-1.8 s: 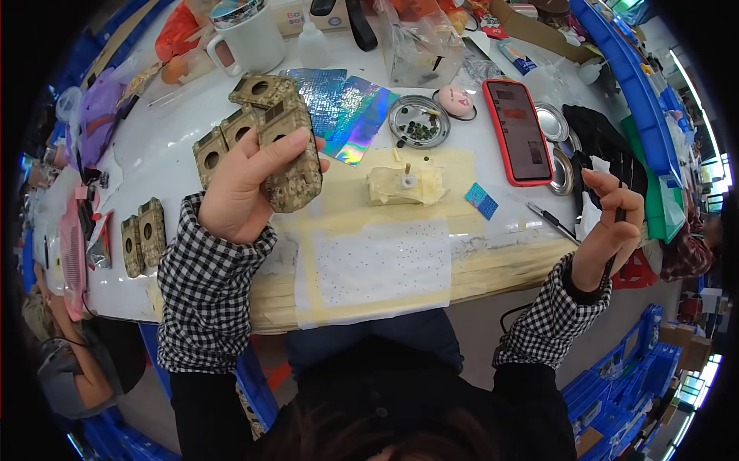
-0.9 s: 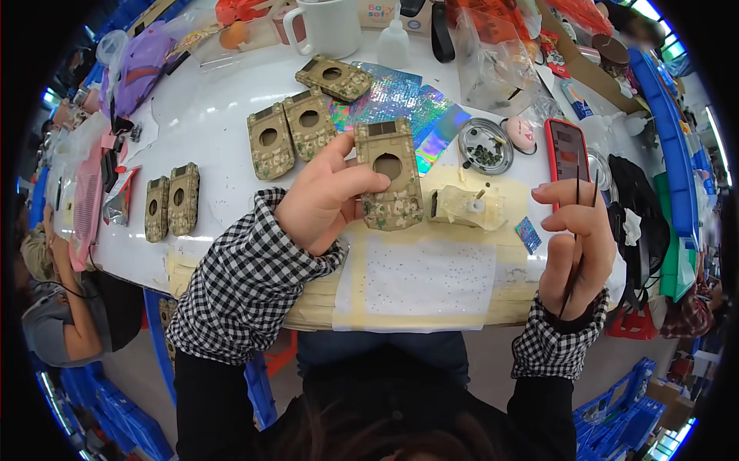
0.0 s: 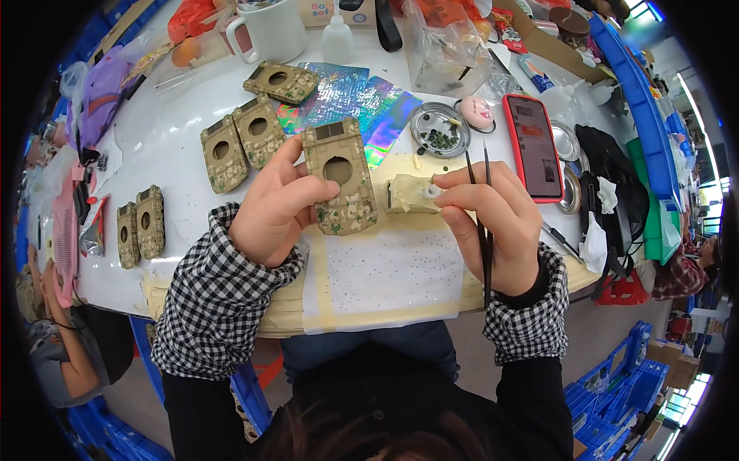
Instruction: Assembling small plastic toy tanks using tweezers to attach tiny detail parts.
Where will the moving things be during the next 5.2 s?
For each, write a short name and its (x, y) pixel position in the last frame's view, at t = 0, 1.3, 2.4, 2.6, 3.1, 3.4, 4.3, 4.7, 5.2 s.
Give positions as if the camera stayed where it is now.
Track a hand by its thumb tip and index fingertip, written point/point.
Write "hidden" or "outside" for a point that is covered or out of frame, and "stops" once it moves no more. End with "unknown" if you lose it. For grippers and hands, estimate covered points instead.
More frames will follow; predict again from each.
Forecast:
camouflage toy tank hull: (339, 177) (340, 177) (355, 175) (358, 176) (360, 178) (360, 178) (360, 176) (378, 187) (376, 189)
black tweezers: (484, 228) (483, 222) (478, 209) (478, 209) (475, 210) (478, 212) (497, 220) (499, 256) (469, 241)
thin glue applicator stick: (438, 188) hidden (436, 177) (436, 179) (434, 180) (436, 184) (446, 188) (437, 216) (407, 211)
left hand: (328, 189)/(336, 137) (333, 183)/(339, 135) (335, 172)/(352, 141) (338, 172)/(352, 140) (339, 177)/(353, 141) (340, 179)/(354, 140) (337, 171)/(354, 141) (355, 173)/(372, 149) (356, 176)/(369, 156)
right hand: (442, 204)/(451, 195) (443, 199)/(451, 193) (445, 182)/(449, 161) (445, 182)/(450, 168) (441, 184)/(449, 176) (445, 186)/(452, 178) (463, 181)/(470, 173) (443, 214)/(452, 195) (427, 204)/(424, 196)

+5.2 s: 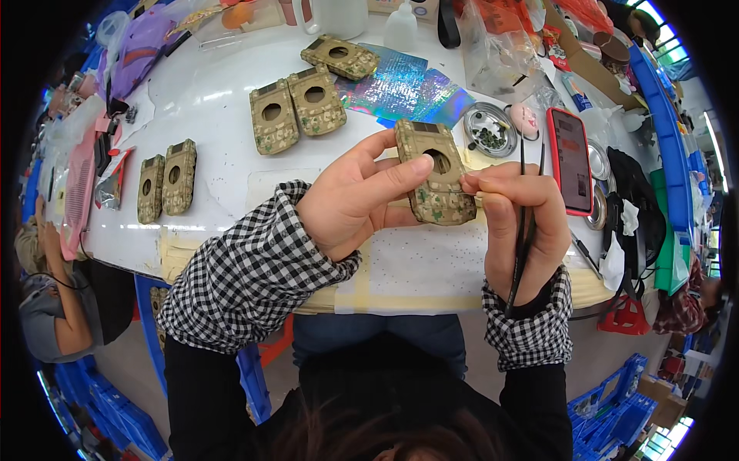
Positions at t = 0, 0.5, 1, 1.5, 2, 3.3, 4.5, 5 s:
camouflage toy tank hull: (436, 173) (435, 173) (423, 161) (412, 148) stops
black tweezers: (524, 233) (523, 231) (541, 229) (600, 192) (579, 169) (492, 288) hidden (457, 276)
thin glue applicator stick: (473, 196) (470, 195) (506, 183) (492, 189) stops
left hand: (426, 155)/(428, 142) (426, 154)/(427, 140) (411, 146)/(417, 129) (394, 133)/(407, 118) (390, 129)/(408, 116) (401, 135)/(408, 118) stops
right hand: (491, 193)/(488, 185) (476, 195)/(485, 186) (515, 182)/(527, 180) (575, 151)/(597, 160) (552, 159)/(587, 161) (476, 313)/(483, 244) unknown

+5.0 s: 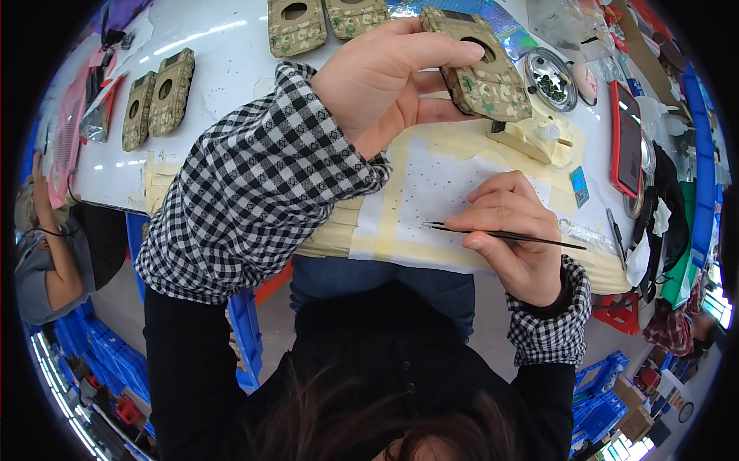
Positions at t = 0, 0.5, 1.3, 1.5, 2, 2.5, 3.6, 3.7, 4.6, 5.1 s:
camouflage toy tank hull: (482, 65) (481, 64) (482, 65) (481, 65) (486, 79) (488, 92) (486, 91) (486, 91) (495, 92) (508, 106)
black tweezers: (506, 235) (507, 234) (509, 233) (508, 233) (630, 229) (600, 187) (586, 196) (585, 197) (510, 261) (635, 174)
left hand: (476, 48)/(480, 41) (477, 49)/(481, 41) (479, 49)/(483, 43) (477, 50)/(481, 43) (472, 52)/(460, 27) (465, 78)/(467, 36) (471, 84)/(468, 36) (471, 86)/(468, 36) (466, 109)/(471, 12) (482, 128)/(506, 109)

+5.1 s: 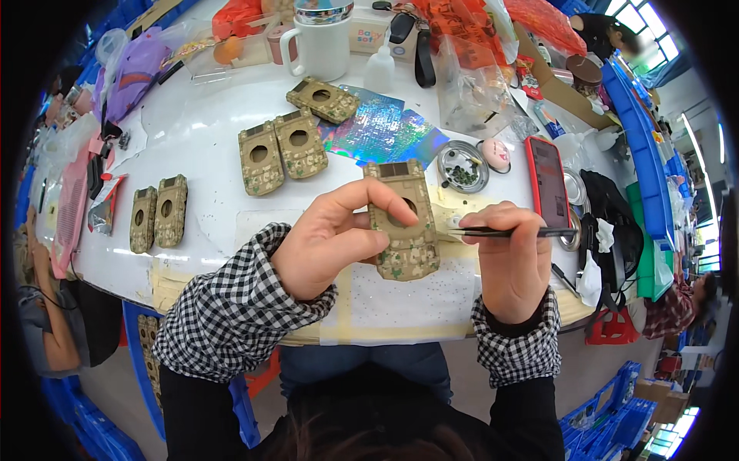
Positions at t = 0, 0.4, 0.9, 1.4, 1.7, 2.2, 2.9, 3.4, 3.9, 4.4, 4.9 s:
camouflage toy tank hull: (402, 220) (408, 243) (404, 245) (403, 244) (400, 241) (400, 240) (401, 241) (404, 244) stops
black tweezers: (514, 232) (504, 225) (447, 307) (446, 305) (447, 305) (448, 300) (495, 239) (491, 243) stops
left hand: (384, 243)/(403, 221) (404, 243)/(409, 250) (398, 233)/(405, 248) (398, 236)/(407, 249) (398, 238)/(407, 248) (400, 229)/(404, 248) (403, 221)/(417, 236) (400, 215)/(423, 227) stops
right hand: (523, 226)/(484, 224) (519, 212)/(477, 215) (441, 296)/(427, 280) (441, 295)/(427, 279) (428, 297)/(422, 283) (427, 293)/(422, 275) (494, 232)/(457, 223) (481, 237)/(450, 224) stops

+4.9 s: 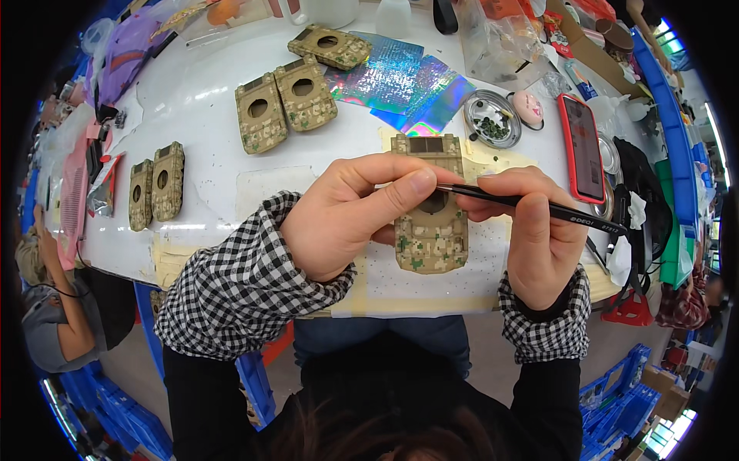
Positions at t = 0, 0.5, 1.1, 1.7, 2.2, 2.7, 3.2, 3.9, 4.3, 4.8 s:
camouflage toy tank hull: (431, 206) (430, 208) (432, 209) (428, 204) (427, 203) (426, 201) (422, 203) (418, 193) stops
black tweezers: (532, 205) (533, 207) (520, 274) (541, 244) (542, 237) (631, 237) (608, 185) (544, 223) (540, 207) (541, 206)
left hand: (424, 172)/(453, 185) (425, 173)/(455, 187) (409, 172)/(416, 194) (411, 172)/(423, 189) unknown
right hand: (526, 198)/(485, 182) (524, 198)/(482, 184) (469, 277)/(482, 217) (495, 235)/(487, 199) (503, 224)/(485, 197) (625, 196)/(601, 166) (606, 160)/(604, 167) (499, 224)/(485, 174) (496, 205)/(473, 176) (519, 196)/(467, 185)

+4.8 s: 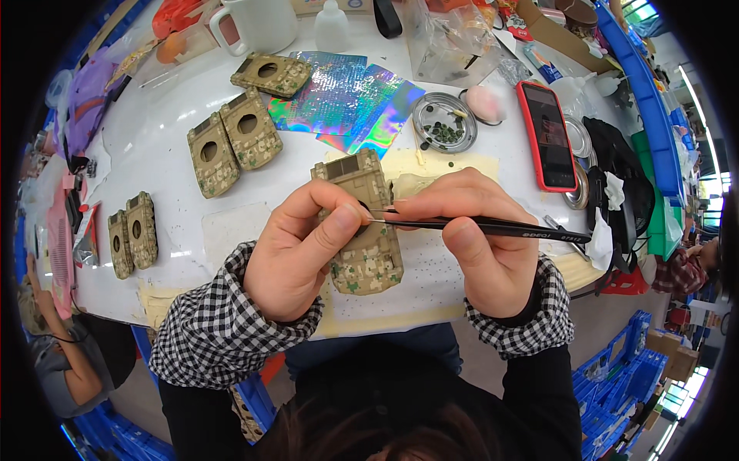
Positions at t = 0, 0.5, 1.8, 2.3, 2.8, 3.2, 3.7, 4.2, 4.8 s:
camouflage toy tank hull: (359, 224) (360, 222) (363, 223) (363, 226) (364, 229) (362, 229) (357, 226) (350, 207) (353, 201)
black tweezers: (483, 227) (485, 220) (479, 220) (481, 216) (480, 221) (492, 216) (509, 211) (496, 234) (529, 253)
thin glue applicator stick: hidden hidden hidden hidden hidden hidden hidden (449, 196) (464, 204)
left hand: (345, 210)/(358, 216) (347, 207)/(362, 212) (351, 206)/(363, 214) (355, 211)/(373, 211) (361, 219)/(375, 219) (361, 220)/(375, 217) (356, 214)/(374, 210) (338, 215)/(351, 161) (327, 207)/(302, 118)
right hand: (453, 224)/(405, 211) (440, 216)/(413, 201) (439, 214)/(408, 206) (447, 208)/(415, 202) (438, 220)/(413, 206) unknown

